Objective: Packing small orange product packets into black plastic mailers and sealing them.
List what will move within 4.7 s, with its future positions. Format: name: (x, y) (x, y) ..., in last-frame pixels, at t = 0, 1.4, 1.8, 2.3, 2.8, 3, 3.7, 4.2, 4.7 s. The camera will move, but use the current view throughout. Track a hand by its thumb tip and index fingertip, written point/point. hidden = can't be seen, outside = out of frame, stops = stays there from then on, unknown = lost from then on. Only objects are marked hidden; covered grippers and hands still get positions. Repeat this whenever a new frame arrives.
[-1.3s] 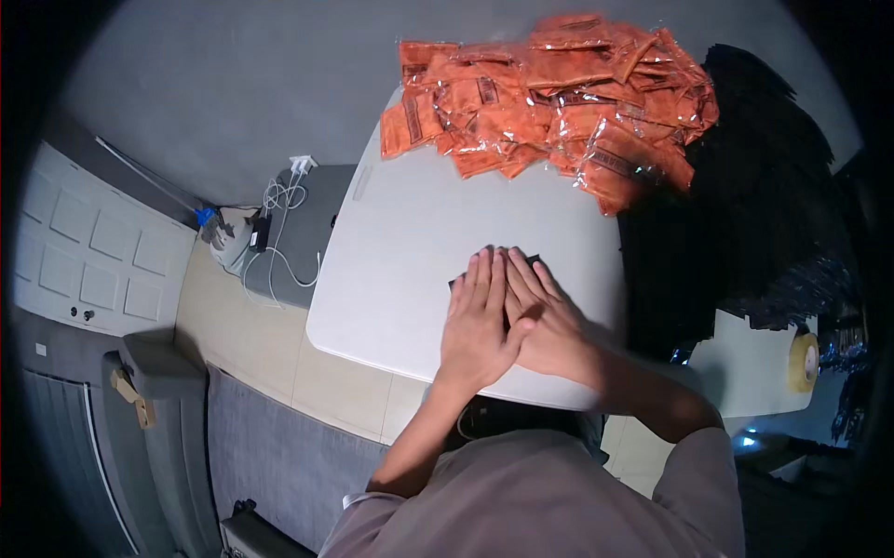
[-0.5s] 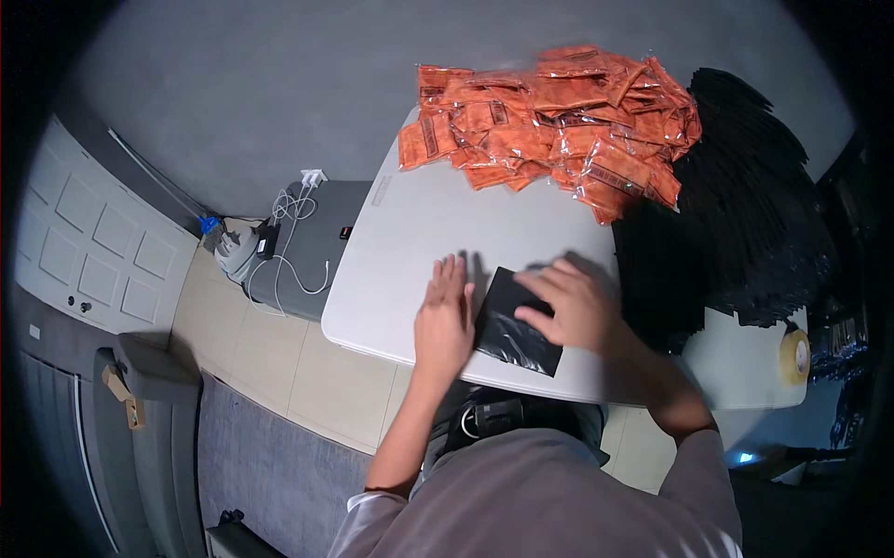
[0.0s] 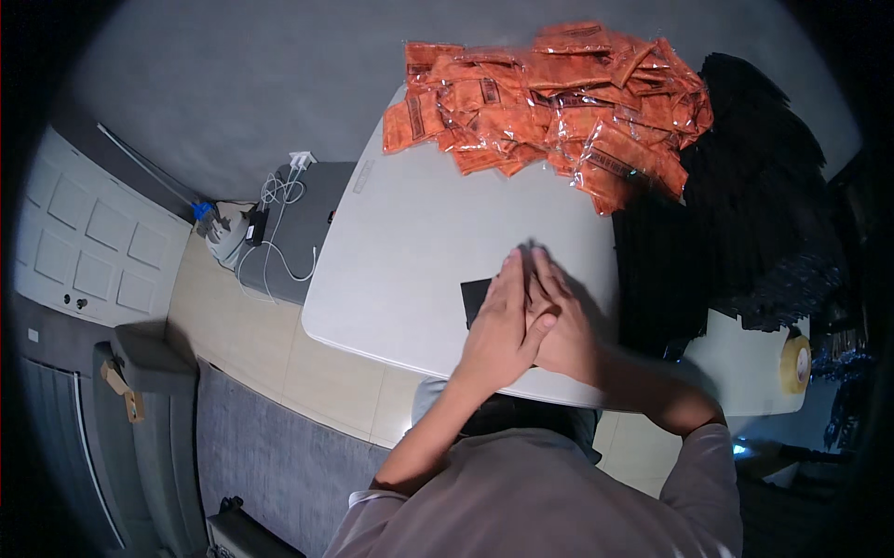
black plastic mailer: (508, 321) (513, 306) (505, 306) (500, 303) (468, 363) (507, 316) (498, 314) (504, 310) (517, 305)
left hand: (558, 315)/(517, 258) (509, 279)/(479, 222) (550, 309)/(497, 260) (530, 320)/(467, 268) (411, 311)/(389, 277) (397, 306)/(384, 266) (551, 325)/(542, 271) (530, 321)/(518, 261) (518, 310)/(497, 267)
right hand: (509, 321)/(505, 270) (501, 342)/(520, 293) (501, 347)/(480, 290) (492, 369)/(480, 285) (508, 385)/(478, 361) (507, 264)/(502, 218) (498, 331)/(509, 275) (497, 337)/(510, 274) (513, 328)/(531, 275)

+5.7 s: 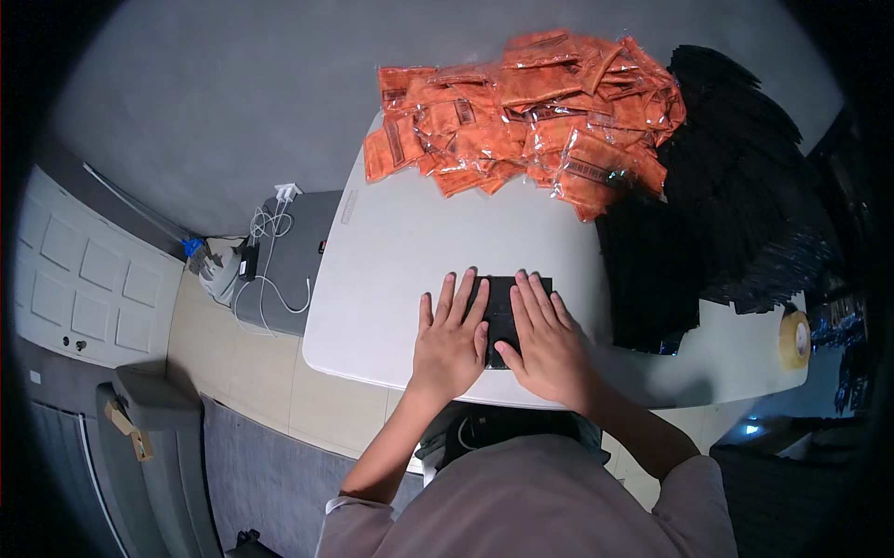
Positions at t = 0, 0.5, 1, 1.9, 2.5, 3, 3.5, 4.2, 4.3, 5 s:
black plastic mailer: (507, 322) (505, 321) (498, 317) (489, 320) (493, 323) (476, 306) (502, 306) (802, 211) (802, 210) (794, 204)
left hand: (481, 325)/(484, 282) (482, 321)/(479, 279) (481, 315)/(466, 273) (484, 326)/(466, 287) (478, 317)/(453, 272) (438, 289)/(431, 273) (447, 308)/(467, 316) (445, 321)/(440, 293) stops
right hand: (504, 346)/(520, 289) (503, 343)/(527, 285) (500, 323)/(521, 274) (488, 326)/(478, 285) (511, 306)/(500, 263) (509, 289)/(508, 279) (545, 295)/(538, 309) (805, 193)/(818, 202) (802, 188)/(817, 197) (776, 156)/(793, 170)

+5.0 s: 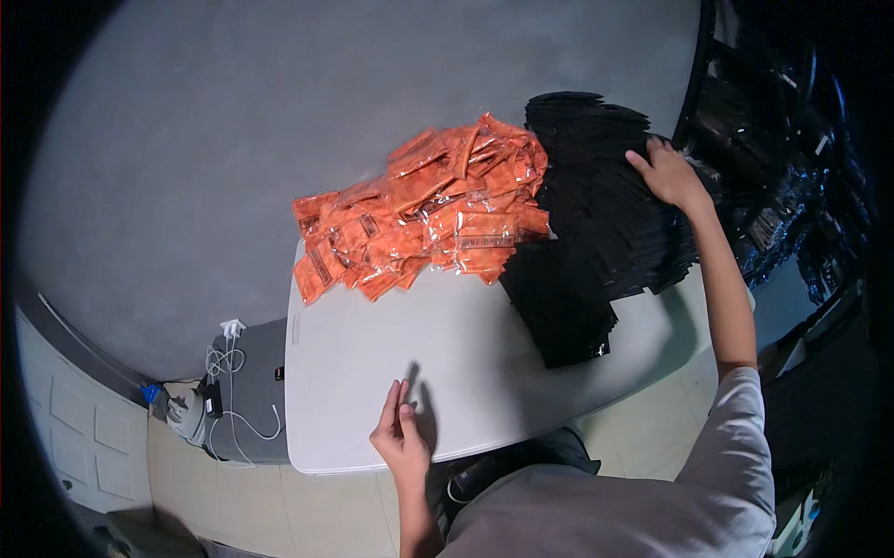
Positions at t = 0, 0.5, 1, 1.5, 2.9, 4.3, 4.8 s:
black plastic mailer: hidden (553, 306) (551, 303) (525, 288) (562, 260) (434, 397) (418, 393)
left hand: (401, 402)/(393, 383) (406, 405)/(399, 386) (402, 406)/(398, 387) (400, 406)/(397, 393) (484, 282)/(475, 286) (452, 393)/(397, 365) (425, 384)/(384, 358)
right hand: (622, 152)/(646, 152) (521, 300)/(545, 299) (521, 295)/(535, 292) (523, 280)/(532, 283) (581, 248)/(574, 253) (443, 425)/(427, 369) (397, 215)/(394, 192)

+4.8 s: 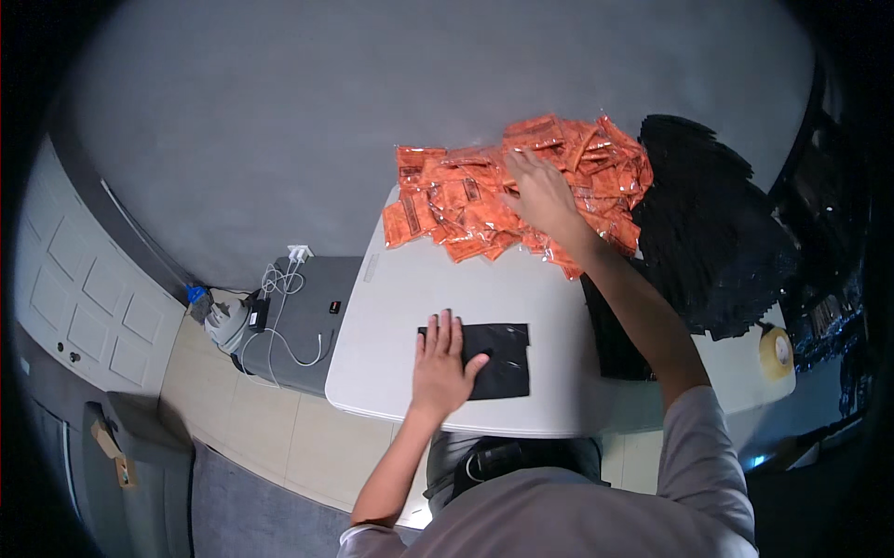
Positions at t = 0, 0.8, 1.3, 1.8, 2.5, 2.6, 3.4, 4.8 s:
black plastic mailer: (475, 361) (421, 349) (419, 352) (419, 352) (426, 344) (428, 345) (429, 344) (443, 350)
orange product packet: (531, 165) (509, 340) (503, 328) (507, 330) (515, 342) (514, 343) (516, 340) (513, 351)
left hand: (485, 356)/(453, 319) (436, 356)/(408, 317) (558, 347)/(529, 307) (532, 354)/(502, 306) (496, 382)/(489, 355) (505, 391)/(498, 360) (487, 366)/(480, 354) (472, 364)/(470, 349)
right hand: (507, 188)/(509, 164) (512, 313)/(509, 288) (496, 356)/(486, 324) (496, 359)/(489, 322) (535, 391)/(523, 343) (536, 391)/(523, 343) (535, 365)/(530, 338) (523, 369)/(522, 347)

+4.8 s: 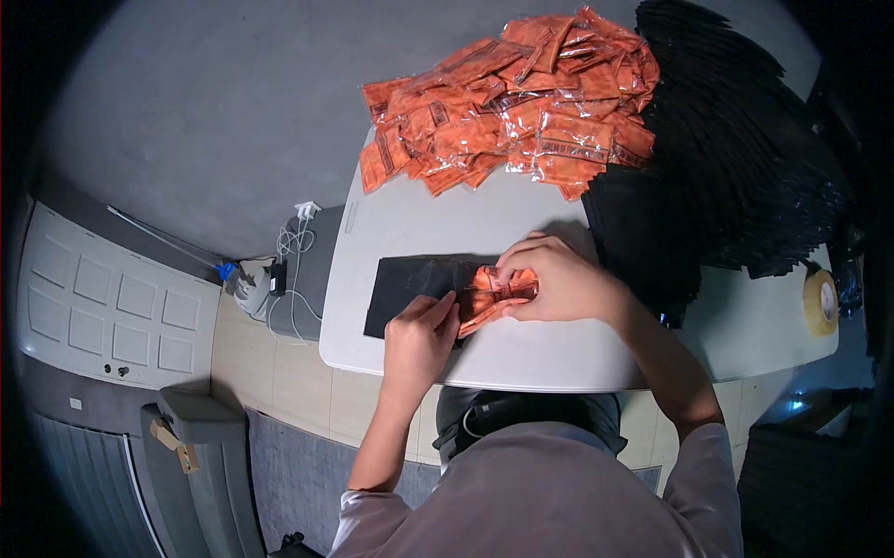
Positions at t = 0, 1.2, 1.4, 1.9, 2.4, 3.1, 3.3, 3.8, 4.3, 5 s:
black plastic mailer: (425, 297) (431, 300) (423, 306) (464, 289) (468, 302) (472, 310) (471, 311) (471, 310) (469, 308) (498, 314)
left hand: (453, 310)/(450, 294) (466, 286)/(460, 280) (470, 291)/(465, 285) (498, 275)/(489, 258) (459, 306)/(469, 277) (500, 317)/(499, 276) (498, 317)/(495, 274) (491, 320)/(470, 266) (478, 329)/(438, 270) (470, 291)/(460, 284)
right hand: (512, 313)/(510, 288) (538, 321)/(522, 238) (522, 307)/(510, 252) (495, 277)/(499, 241) (525, 270)/(513, 243) (530, 286)/(511, 243) (528, 280)/(516, 245) (475, 331)/(471, 268) (482, 340)/(480, 272) (508, 267)/(517, 247)

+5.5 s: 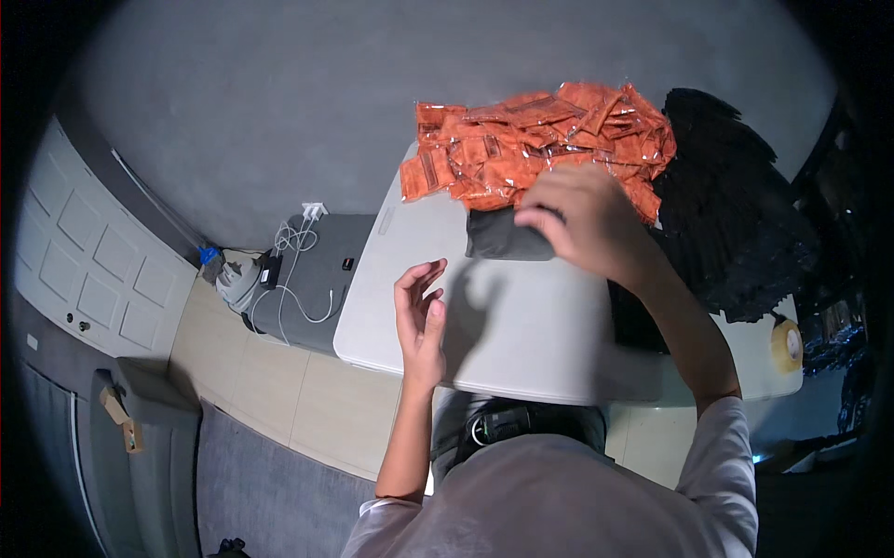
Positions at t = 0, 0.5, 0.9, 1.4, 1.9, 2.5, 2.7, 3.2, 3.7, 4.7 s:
black plastic mailer: (514, 233) (513, 250) (522, 290) (523, 290) (522, 292) (525, 296) (519, 312) (517, 313) (518, 318) (531, 285)
left hand: (440, 299)/(428, 264) (438, 293)/(419, 265) (494, 309)/(477, 266) (508, 317)/(489, 277) (499, 320)/(479, 283) (535, 354)/(483, 298) (528, 386)/(476, 339) (526, 331)/(506, 280) (503, 303)/(476, 276) (498, 279)/(498, 282)
right hand: (523, 228)/(537, 215) (515, 226)/(529, 224) (507, 293)/(496, 267) (502, 308)/(484, 279) (500, 310)/(485, 281) (506, 327)/(486, 286) (510, 334)/(495, 298) (509, 345)/(511, 287) (542, 300)/(562, 306) (552, 267)/(567, 283)

